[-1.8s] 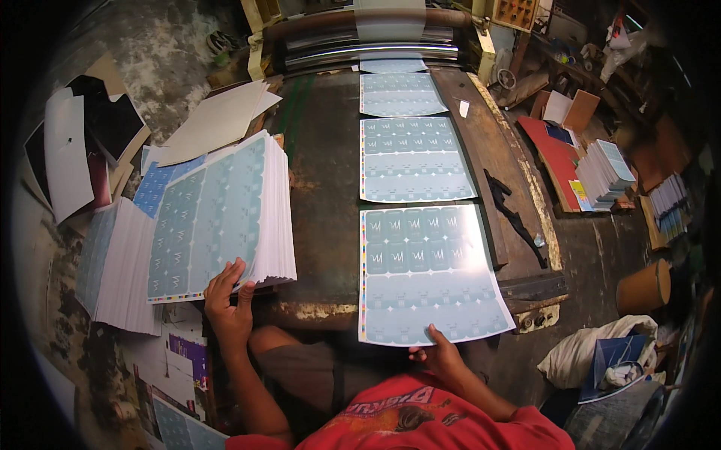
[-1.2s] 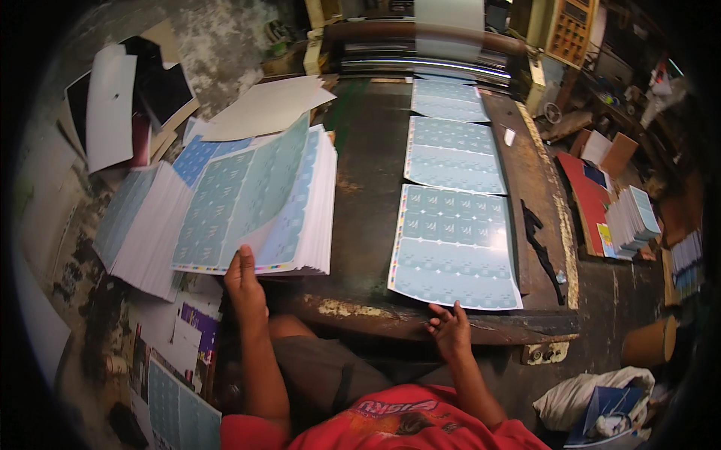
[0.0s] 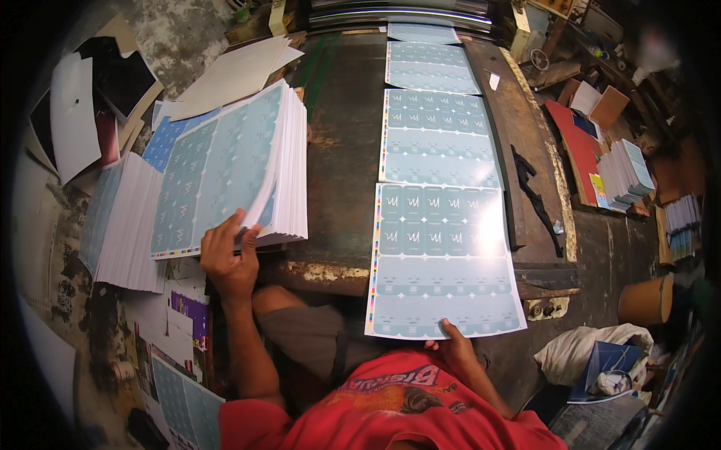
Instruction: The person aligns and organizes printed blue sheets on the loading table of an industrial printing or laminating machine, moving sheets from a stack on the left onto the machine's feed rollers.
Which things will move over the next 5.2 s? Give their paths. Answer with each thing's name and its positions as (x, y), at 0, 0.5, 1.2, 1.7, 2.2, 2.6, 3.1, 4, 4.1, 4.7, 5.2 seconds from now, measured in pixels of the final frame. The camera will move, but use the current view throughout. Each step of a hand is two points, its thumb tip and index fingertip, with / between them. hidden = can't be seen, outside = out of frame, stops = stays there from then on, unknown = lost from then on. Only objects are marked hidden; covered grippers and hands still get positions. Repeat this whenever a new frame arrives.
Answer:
blue printed sheet: (442, 259) (442, 233) (411, 38) stops
blue printed sheet: (216, 174) (226, 178) (245, 190) (426, 234) (444, 260) (438, 226) (424, 28) stops
blue printed sheet: hidden hidden (148, 231) (148, 231) (229, 179) (221, 180) (286, 179) (441, 275) (442, 276) (438, 232) (391, 191)
blue printed sheet: hidden hidden hidden hidden hidden hidden (169, 206) (230, 175) (231, 175) (213, 177) (183, 184)
left hand: (254, 226)/(239, 213) (273, 245)/(260, 227) (295, 275)/(292, 268) (302, 263)/(276, 224) (263, 241)/(254, 223) (252, 226)/(253, 220) (312, 285)/(310, 270) (270, 247)/(256, 222) (272, 247)/(256, 222) (261, 229)/(254, 222) (225, 232)/(235, 225)
right hand: (445, 320)/(432, 326) (452, 288)/(434, 294) (463, 254)/(449, 248) (446, 290)/(435, 291) (446, 324)/(429, 329) (458, 289)/(442, 296) (479, 278)/(459, 269) (454, 340)/(440, 344) (453, 340)/(439, 345) (473, 301)/(454, 304) (383, 188)/(360, 175)

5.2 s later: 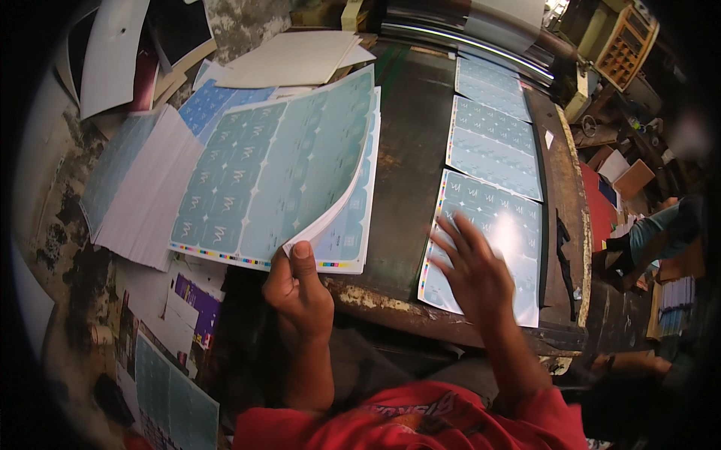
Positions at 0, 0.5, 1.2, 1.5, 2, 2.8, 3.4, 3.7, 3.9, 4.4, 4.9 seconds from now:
blue printed sheet: (487, 245) (487, 245) (509, 188) (605, 154) stops
blue printed sheet: (270, 174) (309, 199) (287, 173) (505, 229) (498, 280) (508, 217) (574, 193) stops
blue printed sheet: hidden hidden hidden (269, 200) (309, 180) (300, 169) (512, 267) (499, 299) (498, 299) (509, 252) (514, 220)
left hand: (302, 245)/(308, 235) (334, 250)/(330, 257) (285, 254)/(302, 247) (418, 360)/(411, 326) (353, 273)/(338, 243) (291, 253)/(303, 237) (419, 381)/(412, 350) (257, 299)/(273, 304) (278, 300)/(294, 302) (281, 300)/(294, 304) (349, 315)/(318, 254)
right hand: (487, 244)/(452, 215) (292, 91)/(299, 92) (512, 234)/(519, 222) (507, 285)/(473, 276) (466, 325)/(452, 327) (493, 259)/(477, 260) (484, 319)/(472, 313) (464, 351)/(454, 351) (469, 351)/(454, 353) (490, 302)/(477, 303) (493, 261)/(481, 263)

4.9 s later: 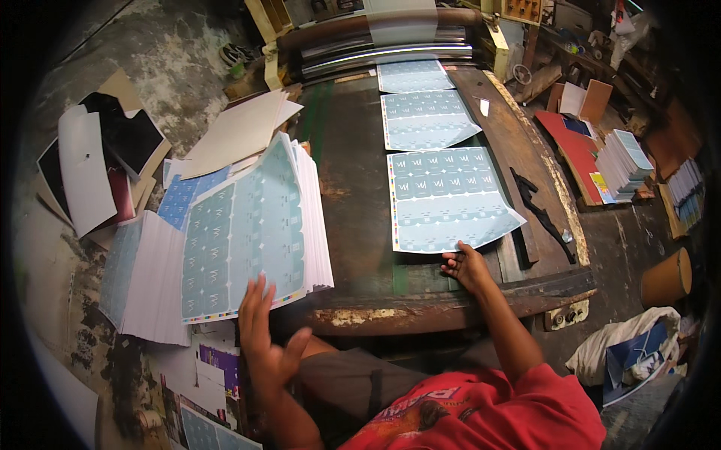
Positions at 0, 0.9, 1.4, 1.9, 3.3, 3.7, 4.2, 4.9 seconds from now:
blue printed sheet: (447, 199) (431, 84) stops
blue printed sheet: (242, 238) (375, 233) (457, 259) (450, 211) (410, 81) stops
blue printed sheet: hidden (225, 253) (237, 242) (225, 244) (457, 218) (449, 207) (423, 112) (423, 112)
blue printed sheet: hidden hidden hidden hidden (451, 293) (470, 288) (462, 270) (466, 279)
left hand: (307, 327)/(273, 290) (381, 365)/(371, 336) (307, 297)/(289, 280) (230, 293)/(248, 281) (391, 333)/(398, 329) (397, 327)/(408, 319) (414, 321)/(416, 321) (315, 290)/(294, 268)
right hand: (461, 242)/(451, 248) (445, 286)/(423, 282) (463, 311)/(450, 318) (464, 264)/(458, 265) (478, 317)/(464, 315) (486, 303)/(472, 294) (469, 325)/(459, 327) (465, 342)/(453, 346)

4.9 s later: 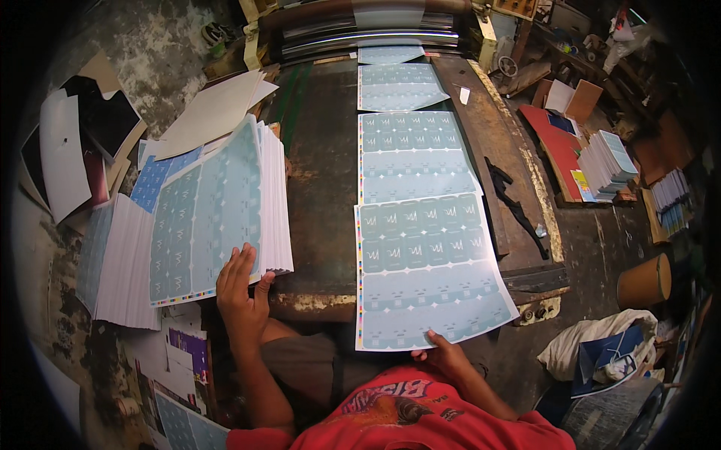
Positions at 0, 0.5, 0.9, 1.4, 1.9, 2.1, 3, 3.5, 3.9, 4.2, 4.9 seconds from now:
blue printed sheet: (428, 270) (424, 244) (411, 219) (417, 169) stops
blue printed sheet: (205, 219) (204, 224) (189, 229) (347, 232) (430, 279) (429, 283) (410, 224) (419, 66) stops
blue printed sheet: hidden hidden hidden (187, 243) (210, 221) (212, 221) (201, 233) (211, 237) (224, 225) (351, 234) (439, 254)
blue printed sheet: hidden hidden hidden hidden hidden hidden hidden hidden hidden (199, 236) (224, 215)
left hand: (272, 274)/(252, 251) (249, 270)/(249, 258) (204, 274)/(217, 262) (364, 350)/(361, 334) (265, 279)/(247, 256) (259, 278)/(246, 262) (254, 267)/(245, 260) (264, 253)/(265, 253) (304, 275)/(298, 272) (374, 360)/(373, 336) (251, 278)/(250, 267)
right hand: (430, 333)/(418, 336) (439, 300)/(424, 306) (446, 284)/(441, 276) (447, 281)/(428, 271) (434, 341)/(423, 346) (434, 345)/(421, 351) (455, 296)/(455, 282) (433, 279)/(427, 273) (430, 261)/(422, 247) (446, 275)/(433, 261) (432, 302)/(421, 307)

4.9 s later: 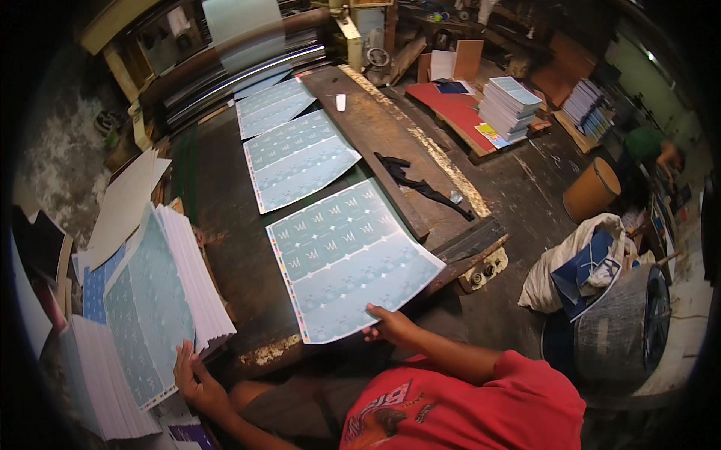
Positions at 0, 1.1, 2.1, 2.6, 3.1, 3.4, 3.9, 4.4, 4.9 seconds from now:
blue printed sheet: (349, 261) (276, 120) stops
blue printed sheet: (146, 309) (269, 275) (353, 263) (333, 225) (287, 146) stops
blue printed sheet: hidden (149, 326) (151, 307) (146, 313) (242, 261) (326, 268) (357, 285) (343, 241) (307, 178)
blue printed sheet: hidden hidden hidden hidden (135, 334) (135, 334) (150, 310) (147, 309) (314, 261)
left hand: (192, 355)/(189, 347) (297, 383)/(292, 369) (192, 349)/(192, 342) (188, 343)/(188, 337) (281, 380)/(278, 373) (234, 357)/(208, 336) (202, 353)/(195, 340) (169, 360)/(169, 349) (324, 391)/(315, 378)
right hand: (369, 306)/(363, 315) (348, 295)/(327, 288) (380, 308)/(373, 316) (368, 265)/(361, 269) (361, 285)/(331, 280) (362, 307)/(356, 306) (392, 332)/(384, 341) (376, 288)/(368, 293) (353, 311)/(345, 310)

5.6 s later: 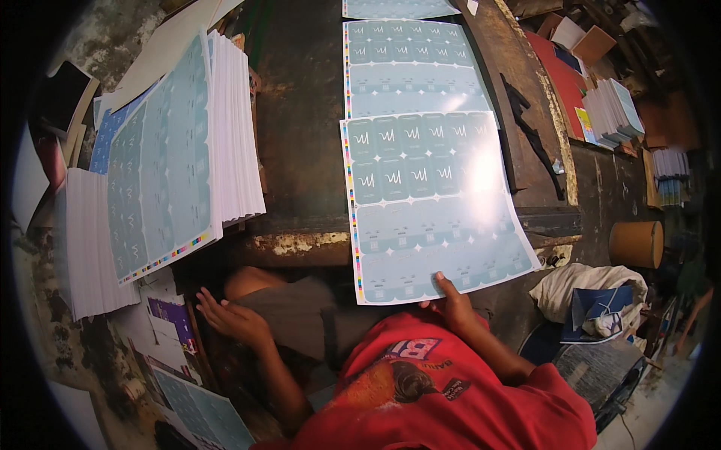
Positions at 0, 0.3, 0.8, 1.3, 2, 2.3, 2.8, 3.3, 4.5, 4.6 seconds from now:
blue printed sheet: (434, 208) (456, 211) (522, 172) (518, 81) stops
blue printed sheet: (161, 174) (161, 174) (161, 174) (161, 174) (130, 189) (297, 139) (432, 184) (436, 130) (435, 54) (435, 54)
blue printed sheet: hidden hidden hidden hidden hidden (108, 235) (127, 191) (147, 173) (438, 215) (440, 208)
left hand: (222, 302)/(203, 289) (215, 308)/(202, 297) (263, 313)/(262, 311) (210, 307)/(137, 268) (138, 248)/(146, 230) (286, 316)/(287, 285) (235, 239)/(207, 211) (164, 240)/(170, 219) (225, 241)/(209, 221) (222, 242)/(210, 222)
right hand: (439, 274)/(427, 282) (436, 274)/(421, 282) (431, 224)/(414, 229) (428, 224)/(423, 208) (433, 287)/(442, 275) (418, 259)/(394, 241) (428, 246)/(413, 248) (427, 190)/(416, 188) (437, 275)/(420, 278) (437, 270)/(420, 273)

